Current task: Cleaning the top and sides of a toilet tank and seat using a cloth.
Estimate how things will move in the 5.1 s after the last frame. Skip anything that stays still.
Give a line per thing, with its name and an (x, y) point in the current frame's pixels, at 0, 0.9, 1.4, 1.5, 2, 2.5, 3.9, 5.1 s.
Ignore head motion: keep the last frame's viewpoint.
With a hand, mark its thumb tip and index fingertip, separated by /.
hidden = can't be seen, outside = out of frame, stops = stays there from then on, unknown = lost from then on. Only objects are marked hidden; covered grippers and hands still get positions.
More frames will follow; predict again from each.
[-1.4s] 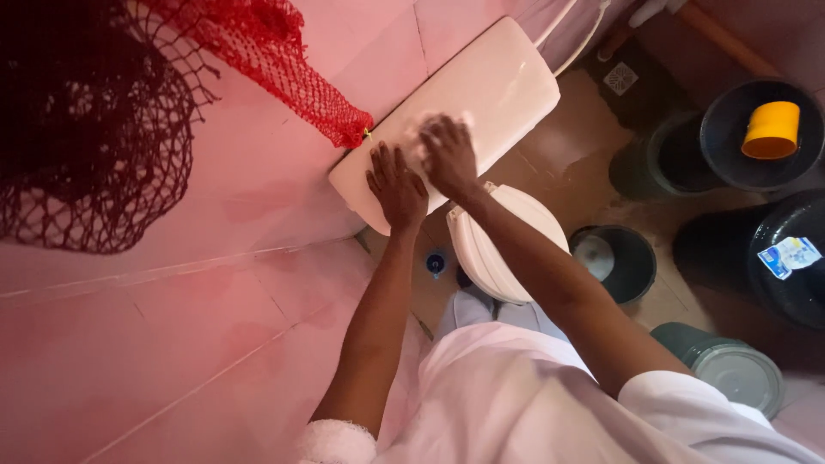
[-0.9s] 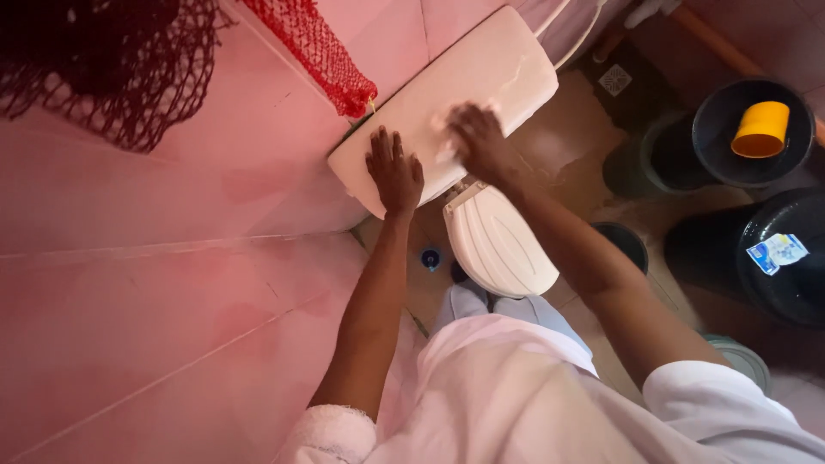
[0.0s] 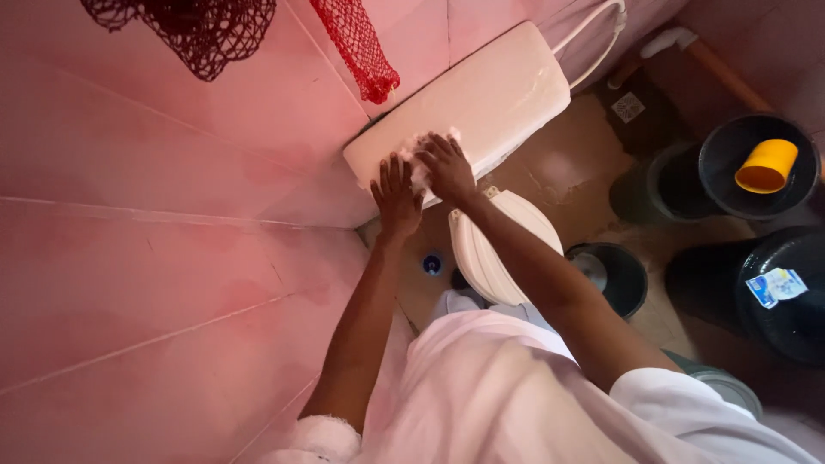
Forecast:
small pale pink soapy cloth: (429, 152) (449, 141) (460, 146) (466, 142) (501, 133) (534, 103) (473, 116) (519, 59)
left hand: (422, 191)/(406, 160) (428, 190)/(409, 158) (440, 171)/(424, 139) (446, 170)/(428, 138) (462, 177)/(433, 133) (463, 181)/(435, 131) (476, 174)/(451, 114) (470, 158)/(452, 113)
right hand: (429, 172)/(417, 151) (459, 155)/(442, 138) (461, 170)/(448, 158) (470, 156)/(453, 144) (498, 153)/(486, 140) (529, 119)/(523, 108) (473, 140)/(466, 115) (518, 81)/(525, 55)

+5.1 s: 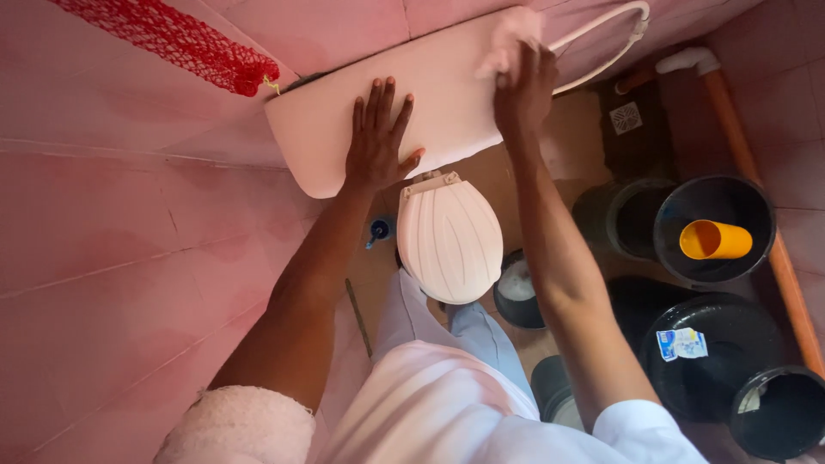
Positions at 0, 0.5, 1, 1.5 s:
small pale pink soapy cloth: (512, 43) (452, 106) (530, 80) (460, 129)
right hand: (504, 69)/(521, 40) (449, 135)/(455, 103) (513, 88)/(532, 69) (437, 143)/(455, 116)

